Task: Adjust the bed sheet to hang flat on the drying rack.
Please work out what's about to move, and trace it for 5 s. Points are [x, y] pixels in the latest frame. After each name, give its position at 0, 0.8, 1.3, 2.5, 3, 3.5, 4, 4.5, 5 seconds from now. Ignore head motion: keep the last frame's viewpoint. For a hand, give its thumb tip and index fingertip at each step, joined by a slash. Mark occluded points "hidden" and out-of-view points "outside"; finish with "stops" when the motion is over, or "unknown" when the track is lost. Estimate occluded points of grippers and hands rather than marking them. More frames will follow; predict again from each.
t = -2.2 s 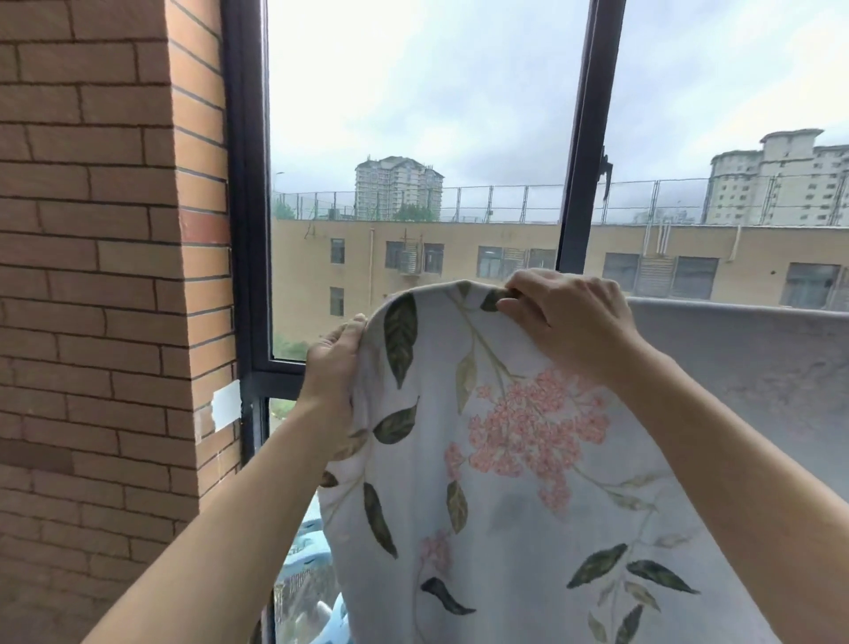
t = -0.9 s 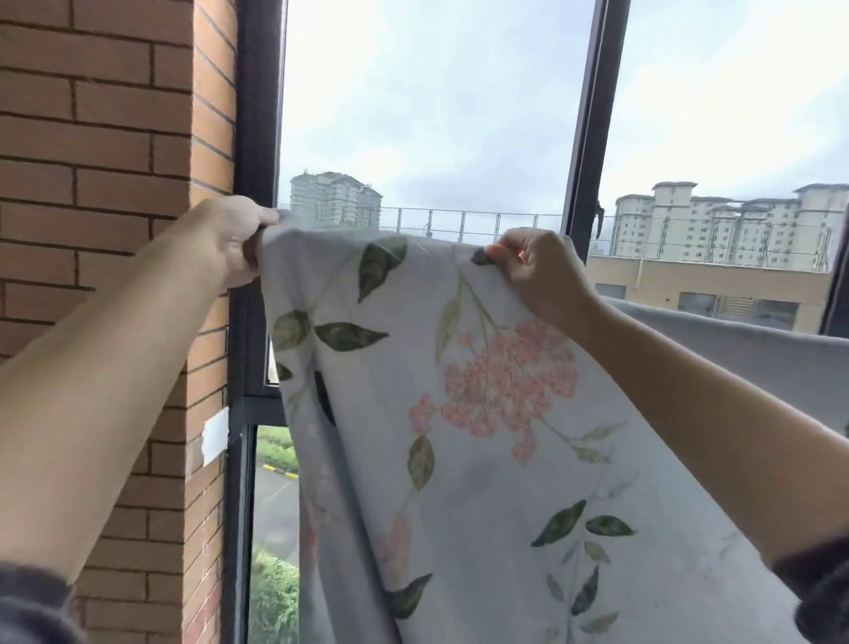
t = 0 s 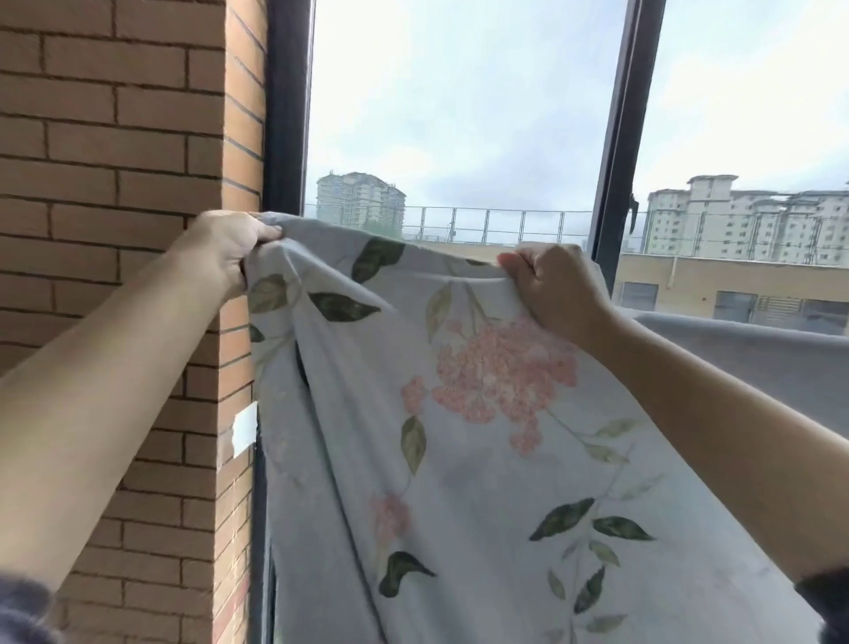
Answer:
floral bed sheet: [557, 458] [534, 444] [571, 476] [805, 573] [720, 554] [778, 536] outside outside outside
left hand: [279, 234]/[284, 228] [192, 226]/[211, 244] [331, 346]/[324, 328] [745, 490]/[736, 431] outside/[693, 633] outside/[785, 638] outside outside outside
right hand: [503, 249]/[530, 286] [453, 253]/[472, 279] [506, 288]/[532, 321] [845, 499]/[822, 449] outside outside outside outside outside

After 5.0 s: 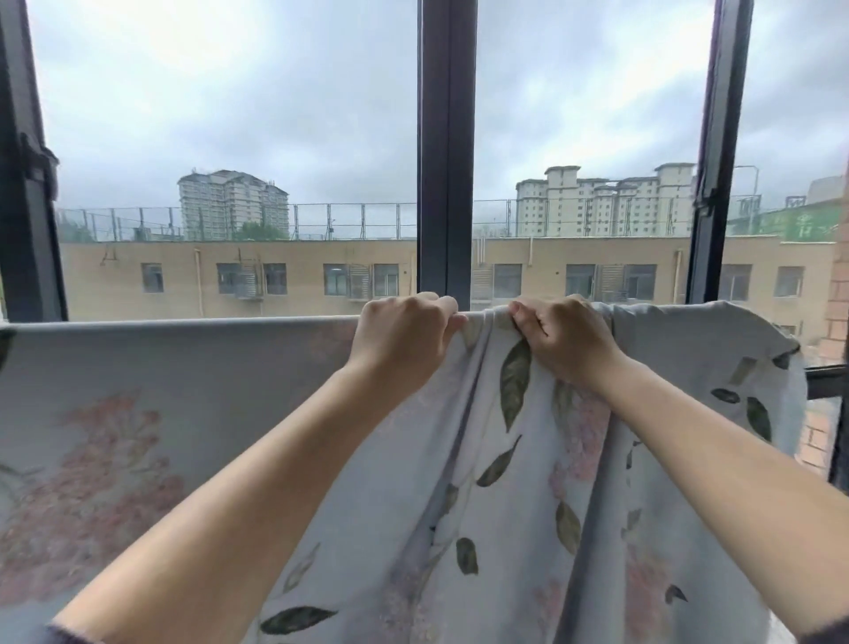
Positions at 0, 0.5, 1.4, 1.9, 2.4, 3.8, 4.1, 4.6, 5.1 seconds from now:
floral bed sheet: [411, 478] [461, 486] [437, 480] [441, 481] [441, 487] [680, 465] [676, 453] [649, 445] [685, 445]
left hand: [461, 304]/[443, 318] [357, 265]/[346, 284] [417, 306]/[400, 339] [433, 304]/[413, 340] [464, 309]/[420, 327] [702, 322]/[653, 323] [716, 324]/[658, 323] [692, 321]/[651, 322] [722, 293]/[708, 303]
right hand: [516, 298]/[527, 330] [527, 309]/[532, 334] [466, 288]/[465, 313] [438, 280]/[447, 307] [582, 288]/[585, 318] [796, 319]/[766, 339] [821, 288]/[825, 280] [804, 304]/[796, 297] outside/[826, 320]

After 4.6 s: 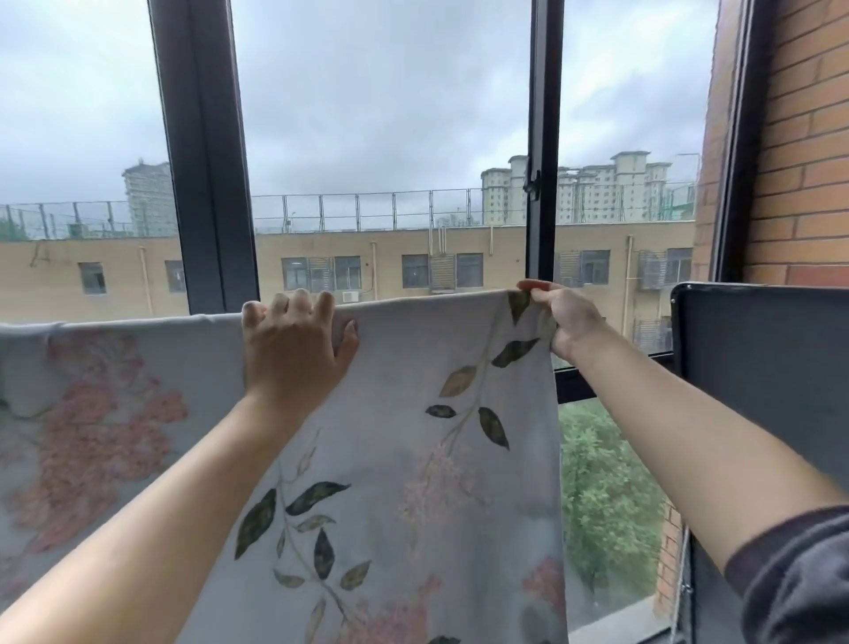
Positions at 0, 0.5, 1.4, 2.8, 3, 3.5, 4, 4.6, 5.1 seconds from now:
floral bed sheet: [299, 478] [336, 473] [406, 464] [409, 458] [409, 457] [344, 498] [271, 517] [307, 510] [354, 502]
left hand: [349, 325]/[314, 327] [393, 289]/[388, 301] [522, 315]/[510, 324] [517, 292]/[493, 303] [526, 284]/[503, 300] [485, 331]/[478, 331] [415, 312]/[395, 305] [395, 307]/[366, 318] [427, 311]/[390, 310]
right hand: [533, 296]/[517, 288] [581, 307]/[560, 313] [615, 324]/[616, 337] [664, 287]/[660, 289] [674, 280]/[665, 279] [555, 375]/[542, 354] [505, 340]/[509, 361] [540, 402]/[544, 401] [613, 394]/[608, 390]

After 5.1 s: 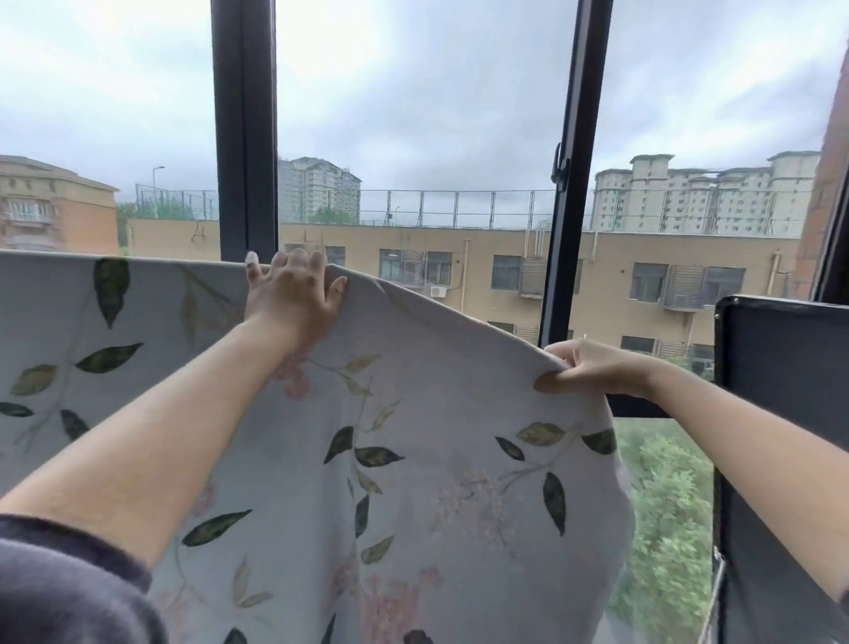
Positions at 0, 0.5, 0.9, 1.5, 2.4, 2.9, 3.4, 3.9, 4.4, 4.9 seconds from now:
floral bed sheet: [299, 451] [316, 447] [315, 448] [335, 440] [262, 470] [219, 484] [245, 532] [245, 532] outside outside
left hand: [342, 275]/[317, 273] [390, 290]/[372, 287] [385, 289]/[368, 286] [391, 282]/[375, 280] [388, 460]/[398, 416] outside/[344, 625] outside outside outside outside
right hand: [533, 388]/[540, 387] [630, 385]/[605, 388] [606, 366]/[609, 364] [657, 316]/[669, 306] [558, 439]/[561, 405] outside/[432, 602] outside outside outside outside

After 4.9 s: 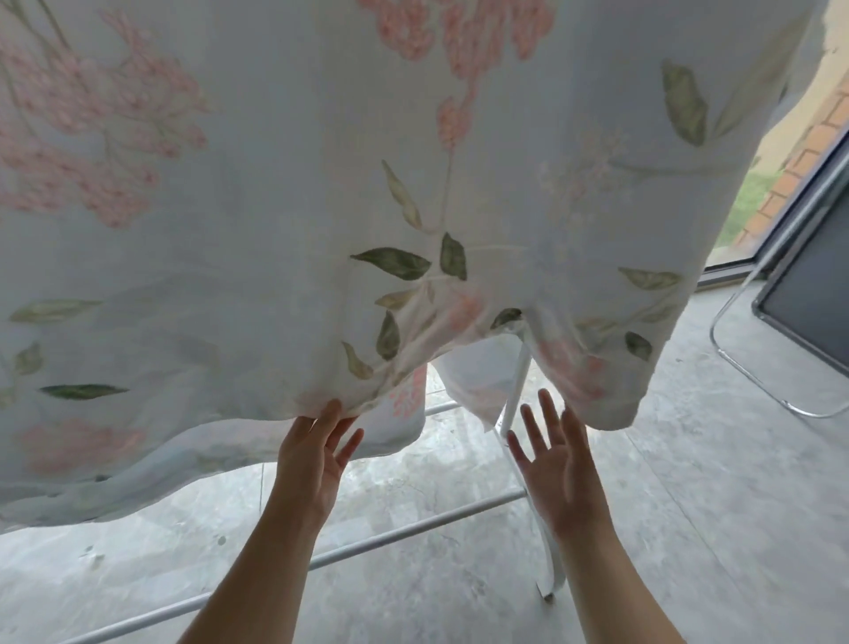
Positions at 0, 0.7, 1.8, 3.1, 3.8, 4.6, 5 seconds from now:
floral bed sheet: [345, 212] [359, 228] [351, 242] [230, 279] [239, 286] [48, 291] [48, 291]
left hand: [342, 403]/[337, 384] [354, 403]/[352, 396] [353, 446]/[358, 446] [165, 501]/[173, 489] [184, 502]/[185, 502] outside outside
right hand: [566, 405]/[556, 387] [562, 389]/[561, 377] [543, 429]/[542, 428] [300, 445]/[302, 444] [318, 468]/[319, 466] [182, 563]/[179, 557] [31, 575]/[68, 545]

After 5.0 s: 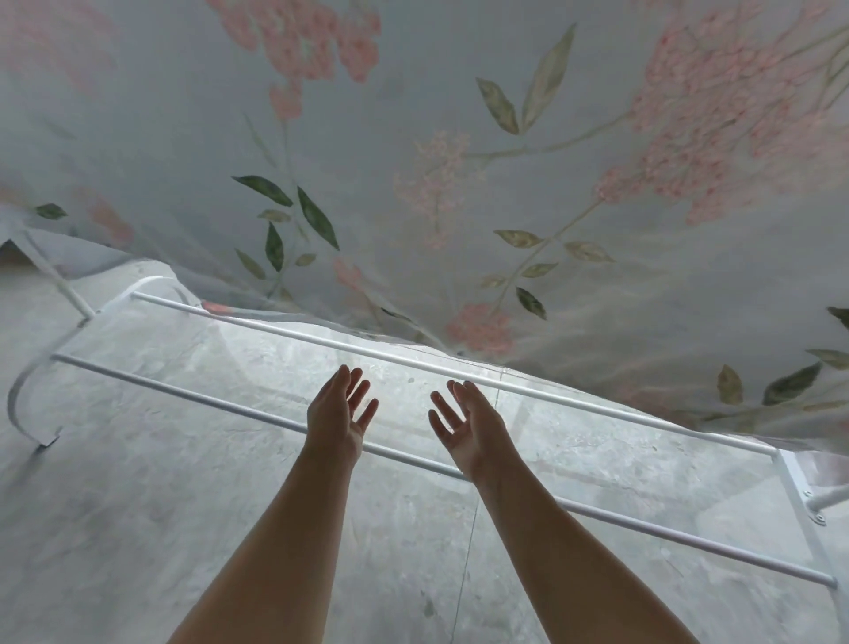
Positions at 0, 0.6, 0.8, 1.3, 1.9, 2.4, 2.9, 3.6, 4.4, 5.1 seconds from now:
floral bed sheet: [438, 179] [422, 179] [409, 187] [406, 208] [370, 183] [311, 166] [338, 168] [315, 140] [315, 140] [299, 141]
left hand: [351, 370]/[354, 367] [319, 306]/[324, 299] [317, 310]/[320, 311] [327, 321]/[326, 324] [282, 301]/[283, 296] [133, 254]/[133, 249] [163, 265]/[166, 259] [86, 302]/[95, 306] outside outside
right hand: [448, 388]/[454, 380] [426, 333]/[426, 332] [425, 339]/[424, 344] [382, 342]/[383, 338] [322, 326]/[325, 328] [231, 301]/[237, 299] [253, 302]/[255, 300] [181, 304]/[187, 305] [75, 285]/[101, 288] [86, 266]/[97, 263]

